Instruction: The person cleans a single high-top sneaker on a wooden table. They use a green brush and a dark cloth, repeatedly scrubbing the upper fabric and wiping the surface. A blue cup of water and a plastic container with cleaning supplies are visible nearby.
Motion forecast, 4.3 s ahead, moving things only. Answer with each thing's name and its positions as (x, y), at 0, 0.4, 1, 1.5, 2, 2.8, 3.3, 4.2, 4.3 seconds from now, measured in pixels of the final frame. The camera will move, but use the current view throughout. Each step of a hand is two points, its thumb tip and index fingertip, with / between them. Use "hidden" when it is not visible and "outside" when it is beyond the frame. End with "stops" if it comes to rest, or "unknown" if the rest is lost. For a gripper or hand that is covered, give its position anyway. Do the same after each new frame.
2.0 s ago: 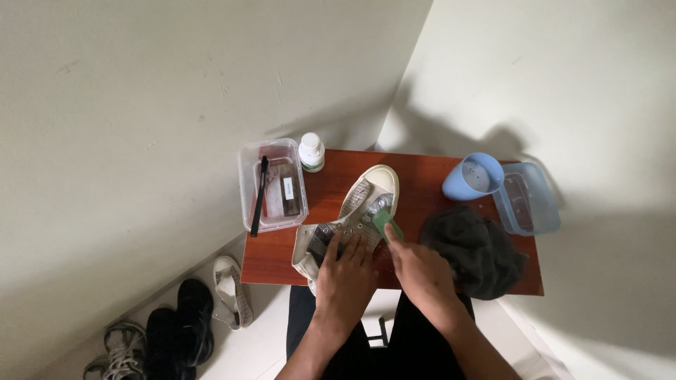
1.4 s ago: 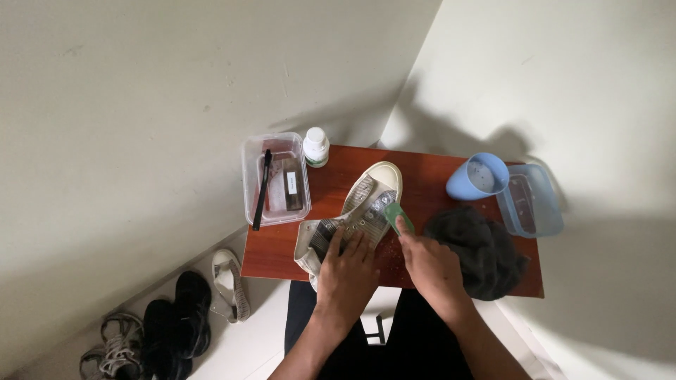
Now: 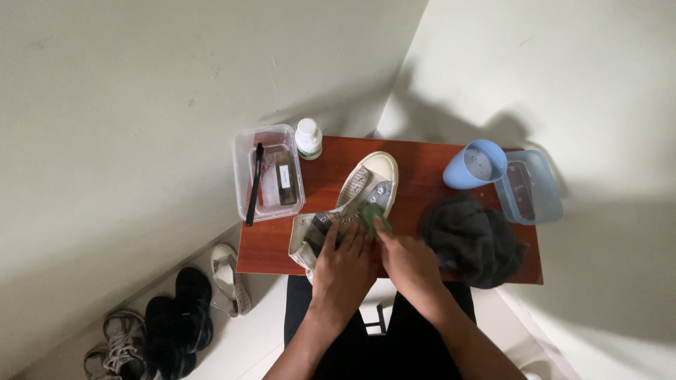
green scrubbing brush: (377, 220) (381, 222) (379, 197) (383, 200) (397, 208) (378, 217) (384, 232) (383, 228) (378, 211)
right hand: (386, 247)/(376, 219) (390, 250)/(381, 222) (383, 222)/(376, 193) (387, 226)/(381, 197) (401, 231)/(396, 205) (388, 244)/(377, 216) (391, 258)/(383, 231) (388, 253)/(383, 226) (387, 237)/(377, 208)

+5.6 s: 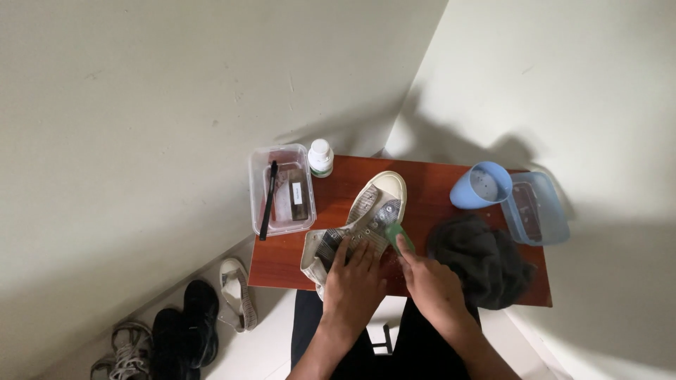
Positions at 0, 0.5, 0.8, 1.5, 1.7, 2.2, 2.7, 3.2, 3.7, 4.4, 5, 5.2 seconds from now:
green scrubbing brush: (400, 240) (398, 221) (404, 228) (388, 209) (398, 239) (396, 254) (394, 244) (395, 237) (385, 218) (402, 239) (401, 201) (403, 233)
right hand: (402, 264)/(399, 236) (402, 246)/(396, 218) (405, 254)/(402, 227) (387, 231)/(381, 205) (402, 268)/(397, 239) (403, 283)/(395, 254) (402, 273)/(394, 243) (402, 263)/(394, 232) (394, 242)/(378, 213) (405, 264)/(399, 237) (398, 223)/(398, 198) (409, 263)/(400, 231)

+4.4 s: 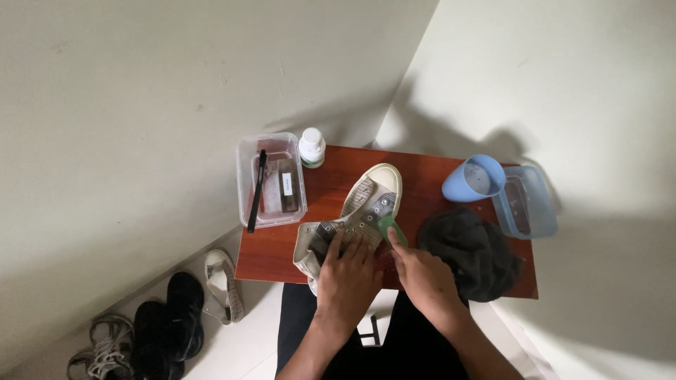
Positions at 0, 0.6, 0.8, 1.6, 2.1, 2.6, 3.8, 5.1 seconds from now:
green scrubbing brush: (392, 232) (391, 193) (393, 226) (383, 234) (386, 243) (387, 223) (396, 210) (478, 177)
left hand: (379, 270)/(371, 245) (377, 275)/(369, 246) (379, 276)/(369, 249) (378, 265)/(374, 242) (379, 266)/(374, 244) (380, 275)/(372, 245) (379, 273)/(371, 246) (484, 223)/(484, 201)
right hand: (395, 257)/(389, 230) (388, 216)/(389, 190) (398, 256)/(391, 224) (389, 260)/(381, 230) (390, 269)/(385, 242) (391, 248)/(384, 222) (400, 234)/(398, 201) (488, 184)/(488, 182)

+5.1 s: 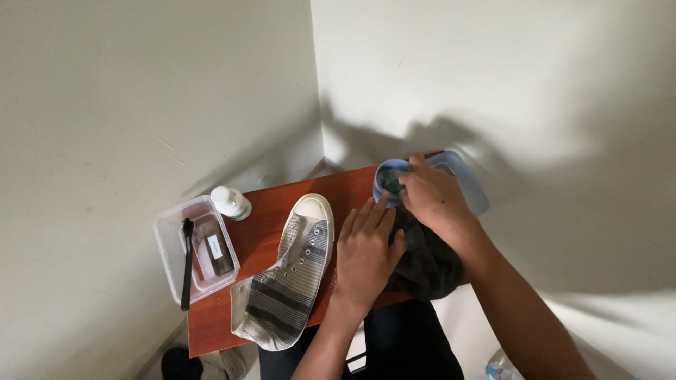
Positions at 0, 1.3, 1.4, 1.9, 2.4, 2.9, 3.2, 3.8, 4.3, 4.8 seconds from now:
green scrubbing brush: (396, 182) (411, 185) (412, 183) (413, 178) (411, 182) (411, 183) (411, 184) (323, 259) (336, 259) (328, 241)
left hand: (400, 232)/(394, 210) (402, 234)/(396, 210) (403, 234)/(398, 210) (403, 234)/(397, 211) (402, 234)/(396, 211) (401, 233)/(395, 212) (399, 237)/(393, 212) (325, 298)/(313, 273) (322, 294)/(310, 274) (327, 293)/(311, 277)
right hand: (405, 186)/(407, 183) (422, 203)/(425, 184) (422, 202)/(424, 183) (422, 200)/(425, 182) (422, 204)/(421, 190) (426, 202)/(422, 189) (425, 206)/(423, 194) (349, 287)/(329, 259) (360, 292)/(339, 261) (349, 270)/(330, 241)

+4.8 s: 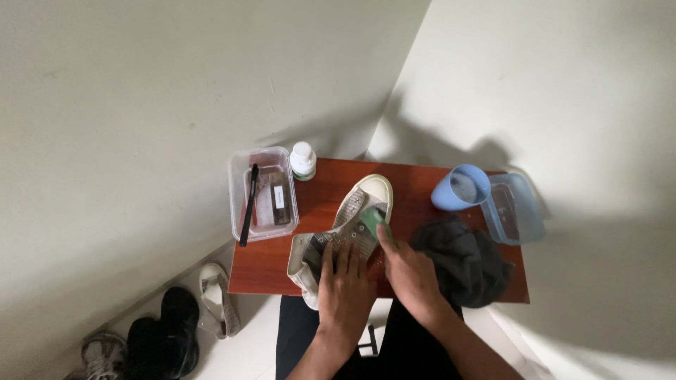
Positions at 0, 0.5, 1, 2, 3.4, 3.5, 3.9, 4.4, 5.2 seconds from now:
green scrubbing brush: (378, 225) (380, 209) (390, 219) (368, 231) (371, 226) (379, 240) (381, 234) (385, 243) (386, 228)
right hand: (391, 258)/(381, 226) (387, 241)/(379, 209) (395, 252)/(391, 221) (378, 258)/(368, 232) (379, 254)/(371, 224) (386, 267)/(381, 238) (386, 259)/(383, 234) (395, 272)/(388, 242) (392, 258)/(389, 227)

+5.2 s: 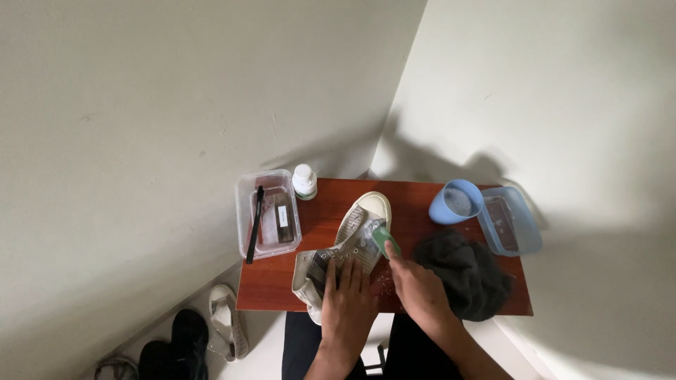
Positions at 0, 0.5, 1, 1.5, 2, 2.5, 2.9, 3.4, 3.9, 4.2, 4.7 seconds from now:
green scrubbing brush: (387, 243) (383, 258) (372, 252) (400, 258) (485, 205) (471, 204) (468, 214) stops
dark gray cloth: (464, 273) (464, 273) (464, 273) (464, 273) (464, 273) (464, 273) (464, 273) (460, 273) (456, 274) (444, 272) (398, 254)
left hand: (375, 291)/(364, 267) (376, 288)/(365, 265) (372, 291)/(371, 263) (399, 282)/(391, 265) (472, 276)/(468, 258) (467, 281)/(463, 262) (463, 277)/(461, 253) (442, 276)/(452, 267) (439, 282)/(442, 281) (415, 283)/(417, 278) (373, 277)/(375, 257)
right hand: (394, 272)/(389, 241) (394, 291)/(386, 257) (381, 278)/(372, 251) (407, 283)/(403, 253) (500, 229)/(490, 211) (483, 210)/(477, 199) (493, 237)/(509, 212) (473, 287)/(488, 271) (483, 296)/(486, 287) (472, 291)/(471, 277) (390, 259)/(386, 238)

